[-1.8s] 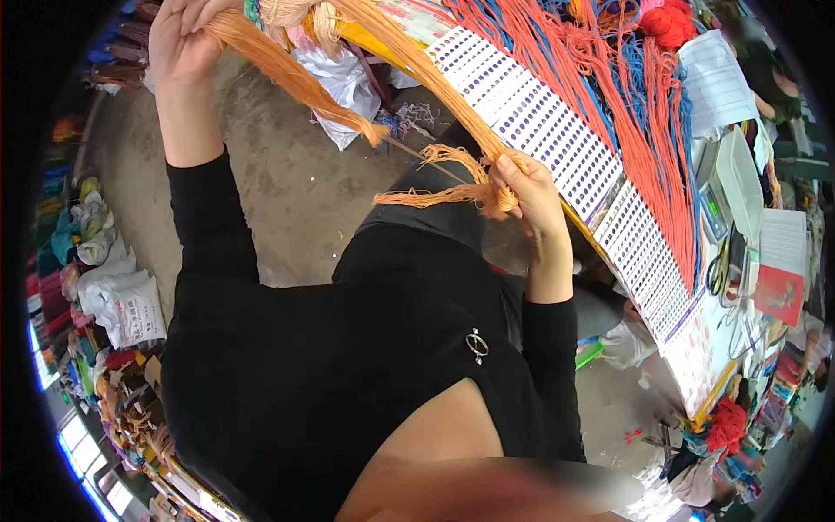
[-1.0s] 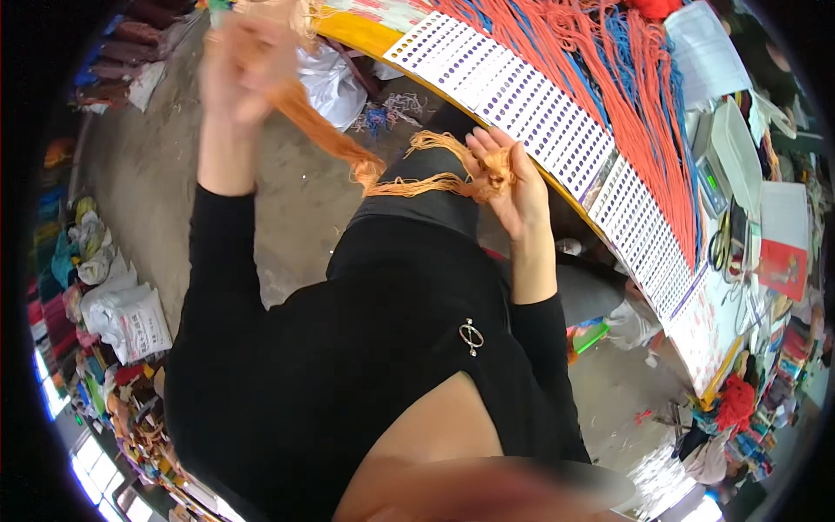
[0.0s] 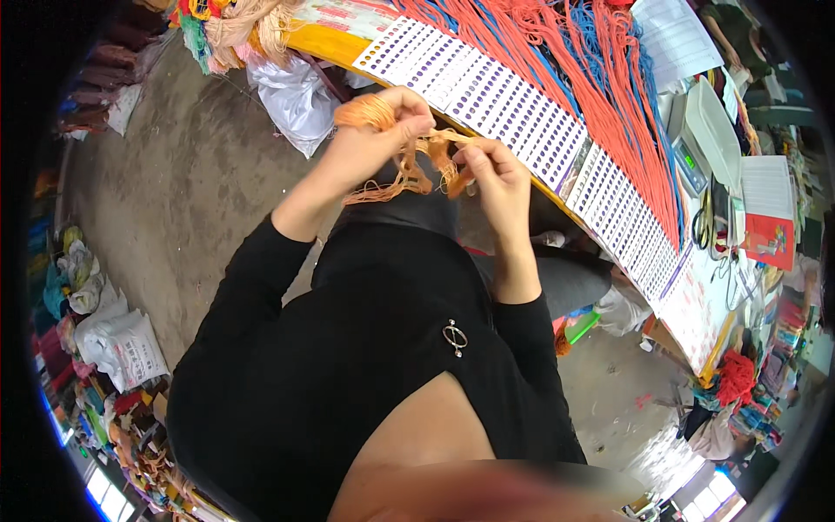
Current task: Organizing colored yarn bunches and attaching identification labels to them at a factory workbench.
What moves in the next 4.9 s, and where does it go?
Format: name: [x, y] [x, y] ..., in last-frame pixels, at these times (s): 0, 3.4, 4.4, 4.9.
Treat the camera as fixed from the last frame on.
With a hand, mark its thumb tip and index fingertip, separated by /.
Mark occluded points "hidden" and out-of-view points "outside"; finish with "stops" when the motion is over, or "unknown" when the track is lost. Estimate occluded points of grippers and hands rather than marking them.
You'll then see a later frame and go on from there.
large orange yarn bundle: [385, 130] hidden [479, 46] [443, 29]
right hand: [469, 150]/[460, 148] [512, 102]/[507, 91] [539, 87]/[527, 88] [534, 83]/[519, 91]

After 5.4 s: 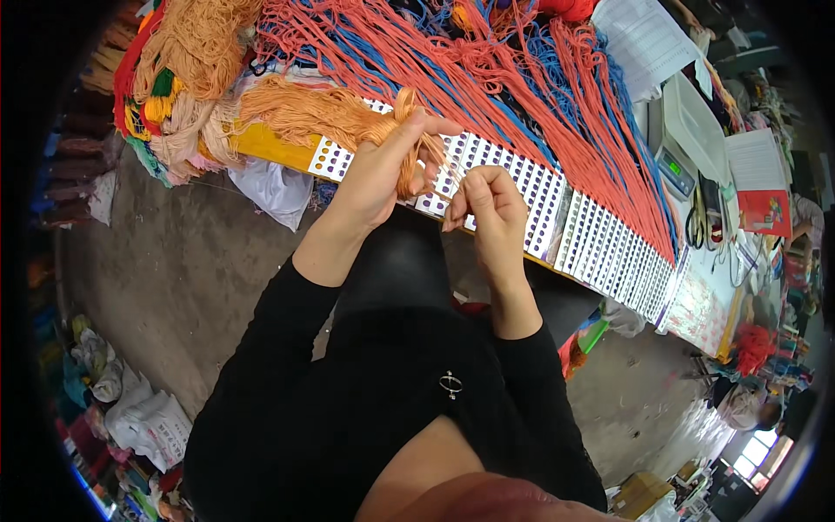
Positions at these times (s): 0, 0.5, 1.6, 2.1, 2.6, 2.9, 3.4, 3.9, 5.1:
large orange yarn bundle: [365, 127] [364, 126] [322, 125] [201, 98] [217, 107] [229, 113] [244, 121] [249, 118] [226, 112]
thin bunch of orange yarn strands: hidden hidden [485, 97] [513, 57] [673, 273] [549, 210] [479, 169] [477, 162] [289, 71]
left hand: [412, 116]/[454, 130] [413, 110]/[449, 145] [274, 58]/[268, 84] unknown
right hand: [474, 177]/[462, 184] [465, 185]/[449, 198] [569, 152]/[563, 152] [742, 250]/[742, 230] [745, 243]/[739, 237] [442, 127]/[449, 119] [362, 98]/[365, 107] [357, 103]/[372, 100] [332, 117]/[355, 98]

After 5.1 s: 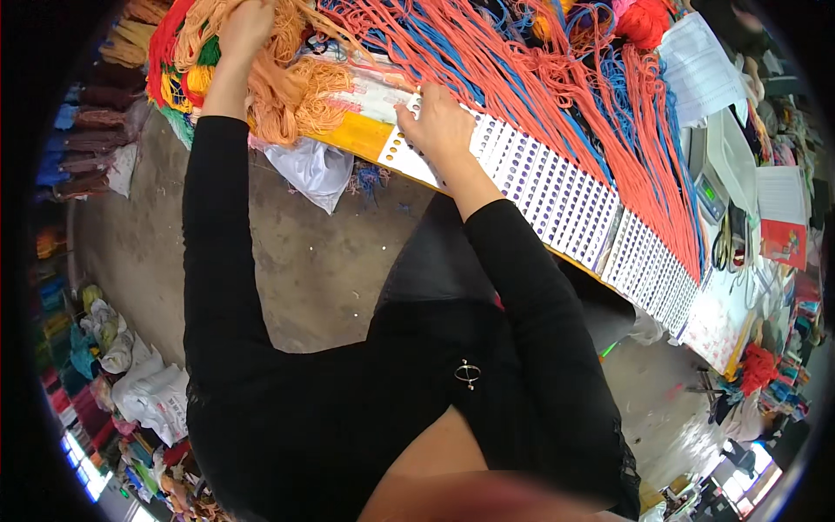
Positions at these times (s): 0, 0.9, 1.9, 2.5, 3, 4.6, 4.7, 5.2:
large orange yarn bundle: [280, 89] [345, 83] [346, 83] [349, 82] [348, 82] [292, 82] [294, 85] [316, 100]
thin bunch of orange yarn strands: [359, 55] [337, 41] stops
thin bunch of orange yarn strands: hidden hidden hidden hidden hidden [664, 239] [653, 246] [547, 181]
left hand: outside/[264, 10] [416, 37]/[449, 48] [424, 42]/[453, 51] [423, 39]/[451, 46] [425, 41]/[458, 51] [305, 10]/[324, 7] [324, 22]/[345, 22] [416, 94]/[420, 106]
right hand: [402, 108]/[427, 92] [464, 79]/[452, 87] [457, 92]/[445, 100] [471, 91]/[455, 102] [470, 91]/[457, 100] [628, 131]/[629, 123] [587, 119]/[589, 110] [444, 96]/[442, 106]

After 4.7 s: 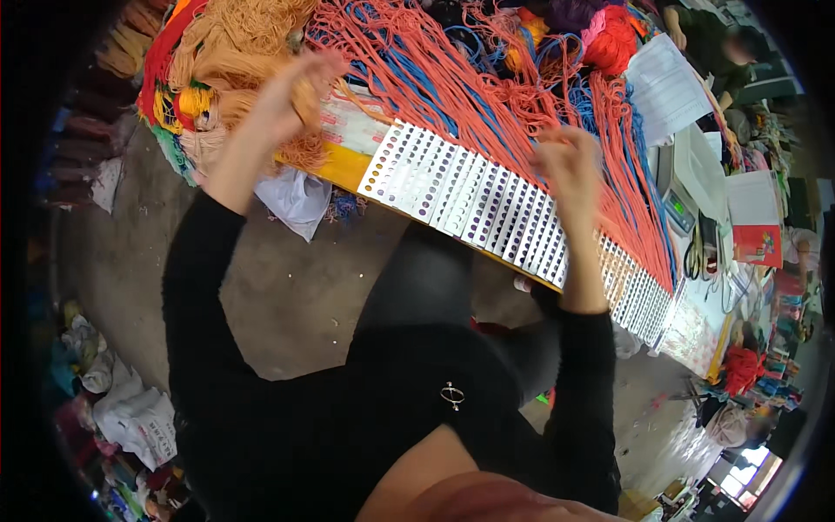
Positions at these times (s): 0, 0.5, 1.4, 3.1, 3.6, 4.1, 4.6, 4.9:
large orange yarn bundle: [280, 115] [299, 130] [300, 121] [337, 110] [344, 111] stops
thin bunch of orange yarn strands: [616, 261] [516, 207] [503, 194] [331, 71] [331, 71] hidden hidden hidden
left hand: [311, 54]/[330, 54] [393, 126]/[397, 137] [385, 97]/[385, 104] [427, 72]/[456, 89] [436, 78]/[457, 89] [453, 96]/[466, 99] [449, 85]/[457, 89] [446, 79]/[456, 88]
right hand: [553, 147]/[556, 139] [420, 128]/[418, 137] [418, 131]/[427, 130] [451, 107]/[440, 109] [469, 115]/[454, 119] [463, 115]/[454, 120] [470, 128]/[457, 137] [477, 128]/[465, 142]

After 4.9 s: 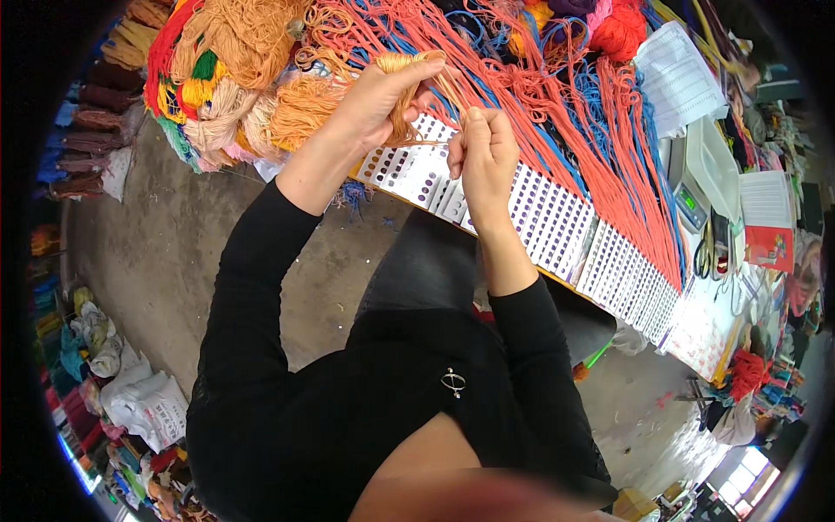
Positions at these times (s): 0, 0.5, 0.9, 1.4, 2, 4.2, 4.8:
large orange yarn bundle: [339, 94] [331, 94] [334, 95] [334, 99] [334, 99] [239, 93] [313, 111]
thin bunch of orange yarn strands: [451, 95] [441, 98] [442, 97] [444, 102] [447, 103] [663, 288] [541, 199]
left hand: [438, 63]/[451, 71] [422, 53]/[437, 64] [424, 57]/[437, 66] [421, 58]/[433, 77] [422, 55]/[435, 75] outside [406, 114]/[410, 128]
right hand: [472, 111]/[461, 126] [474, 112]/[463, 128] [460, 114]/[453, 124] [477, 115]/[467, 123] [474, 119]/[465, 129] [747, 231]/[757, 220] [431, 117]/[429, 124]

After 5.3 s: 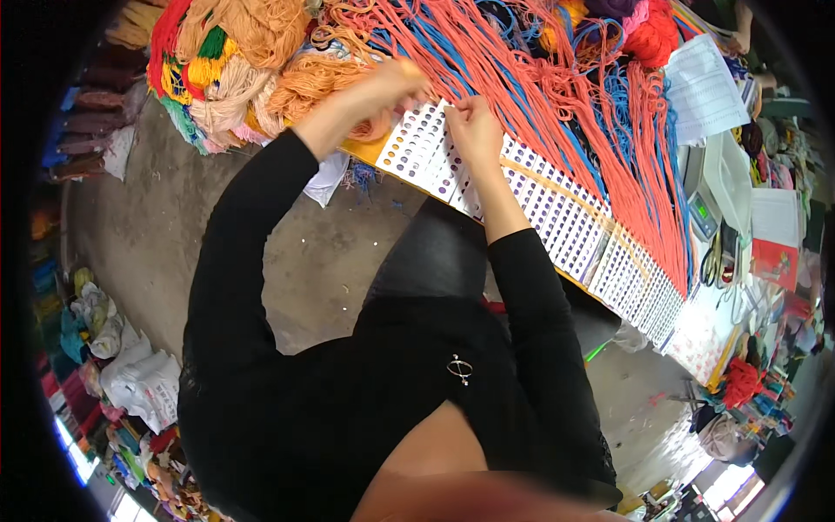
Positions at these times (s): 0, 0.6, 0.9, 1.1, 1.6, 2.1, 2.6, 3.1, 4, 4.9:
large orange yarn bundle: [333, 86] [352, 88] [314, 66] [338, 70] [364, 79] [362, 79] [363, 80] [362, 80] [362, 87] hidden
thin bunch of orange yarn strands: [561, 196] [500, 154] [402, 60] [409, 69] hidden hidden hidden hidden hidden hidden
thin bunch of orange yarn strands: hidden hidden hidden hidden [467, 77] [467, 83] [474, 82] [475, 83] [482, 102] [736, 345]
left hand: [429, 83]/[427, 93] [400, 44]/[403, 52] outside [371, 7]/[385, 11] [458, 51]/[486, 69] [459, 46]/[479, 64] [461, 48]/[481, 66] [462, 49]/[481, 70] [411, 28]/[399, 56] unknown
right hand: [451, 110]/[460, 109] [439, 115]/[460, 110] [427, 118]/[450, 109] [439, 112]/[453, 108] [478, 91]/[467, 96] [485, 97]/[471, 105] [499, 98]/[482, 105] [491, 98]/[476, 105] [552, 122]/[549, 119] [764, 352]/[761, 349]

